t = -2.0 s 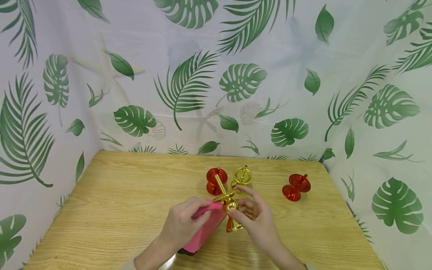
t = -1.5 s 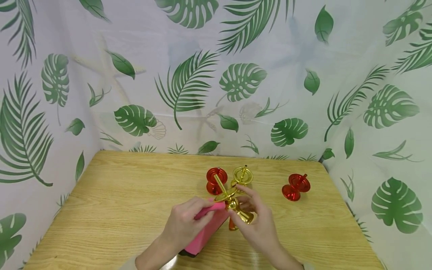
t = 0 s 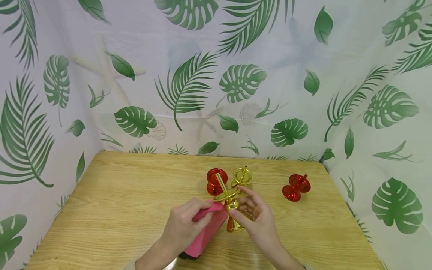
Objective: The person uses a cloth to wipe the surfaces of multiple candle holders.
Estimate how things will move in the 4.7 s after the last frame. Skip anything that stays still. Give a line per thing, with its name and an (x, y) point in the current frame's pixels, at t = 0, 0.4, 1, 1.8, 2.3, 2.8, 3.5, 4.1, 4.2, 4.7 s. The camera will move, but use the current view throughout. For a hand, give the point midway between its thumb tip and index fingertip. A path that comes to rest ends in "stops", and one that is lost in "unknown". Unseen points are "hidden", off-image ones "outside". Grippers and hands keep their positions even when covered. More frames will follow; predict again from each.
pink cloth: (205, 231) (205, 232) (206, 235) (205, 231) (202, 235) (191, 227) (199, 209) (214, 197) (214, 197) (210, 209)
gold candle holder: (230, 204) (229, 205) (233, 204) (230, 204) (232, 206) (240, 203) (231, 218) (233, 216) (233, 216) (231, 221)
left hand: (219, 204) (221, 205) (225, 205) (221, 205) (218, 209) (203, 203) (213, 194) (225, 208) (226, 208) (230, 203)
right hand: (239, 192) (237, 192) (236, 194) (239, 193) (236, 200) (245, 197) (235, 211) stops

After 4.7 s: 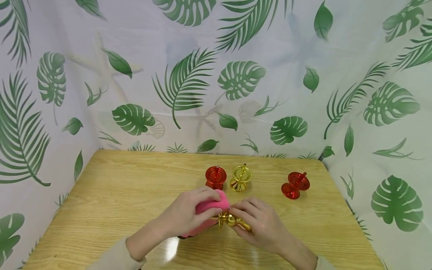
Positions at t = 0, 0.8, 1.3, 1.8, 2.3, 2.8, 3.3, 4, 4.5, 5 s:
pink cloth: (208, 207) (211, 201) (218, 201) (203, 214) (215, 205) (207, 200) (216, 205) (201, 215) (212, 202) (208, 201)
gold candle holder: (229, 219) (234, 217) (233, 219) (226, 225) (228, 224) (233, 216) (231, 222) (226, 227) (231, 221) (232, 218)
left hand: (229, 201) (226, 222) (226, 217) (225, 207) (225, 213) (225, 225) (224, 216) (224, 208) (222, 223) (223, 225)
right hand: (234, 210) (235, 212) (234, 211) (232, 215) (231, 214) (233, 211) (230, 214) (229, 217) (231, 214) (232, 213)

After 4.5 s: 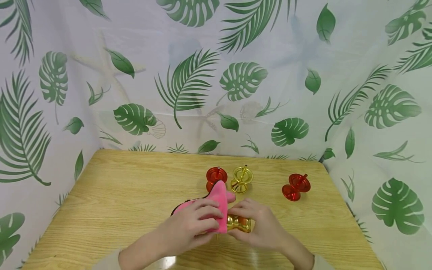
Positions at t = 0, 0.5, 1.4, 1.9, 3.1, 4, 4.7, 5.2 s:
pink cloth: (213, 203) (209, 202) (199, 215) (207, 224) (213, 227) (213, 226) (210, 226) (214, 225)
gold candle holder: (232, 222) (233, 219) (240, 204) (230, 198) (232, 202) (232, 203) (230, 204) (234, 202)
left hand: (224, 224) (224, 226) (206, 188) (217, 196) (228, 202) (228, 202) (224, 200) (231, 206)
right hand: (232, 216) (234, 214) (243, 196) (236, 192) (237, 196) (232, 199) (236, 199) (239, 198)

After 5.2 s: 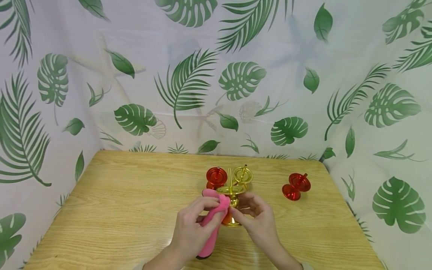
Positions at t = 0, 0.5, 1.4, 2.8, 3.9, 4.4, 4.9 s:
left hand: (230, 204) (228, 203) (223, 198) (228, 201) (225, 200) (230, 205) (227, 202)

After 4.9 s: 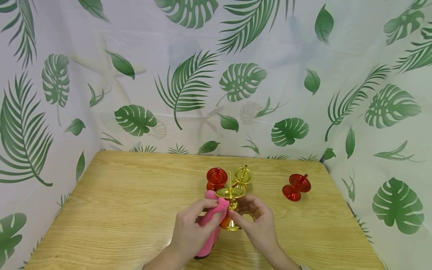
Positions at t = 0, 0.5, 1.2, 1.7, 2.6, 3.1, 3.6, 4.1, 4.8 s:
pink cloth: (212, 225) (209, 229) (211, 223) (212, 223) (212, 224) (212, 227) (204, 225) (197, 223) (193, 219)
gold candle holder: (232, 204) (230, 206) (233, 205) (234, 206) (235, 208) (237, 209) (254, 202) (268, 190) (265, 186)
left hand: (228, 204) (224, 201) (229, 207) (229, 208) (227, 209) (224, 208) (213, 204) (203, 200) (201, 195)
right hand: (238, 200) (237, 201) (236, 199) (236, 199) (238, 195) (243, 195) (260, 190) (272, 181) (270, 175)

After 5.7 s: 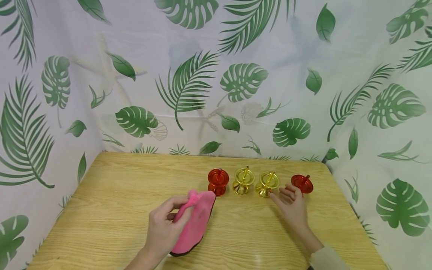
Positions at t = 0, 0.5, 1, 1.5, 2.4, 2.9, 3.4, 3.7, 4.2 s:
pink cloth: (194, 223) (192, 225) (192, 224) (192, 224) (193, 223) (196, 221) (204, 219) (208, 221) (213, 213)
red candle holder: (299, 187) (299, 187) (299, 189) (298, 189) (297, 192) (267, 202) (249, 210) (240, 214) (237, 215)
right hand: (280, 184) (303, 189) (302, 179) (301, 178) (298, 182) (268, 191) (245, 201) (236, 205) (233, 204)

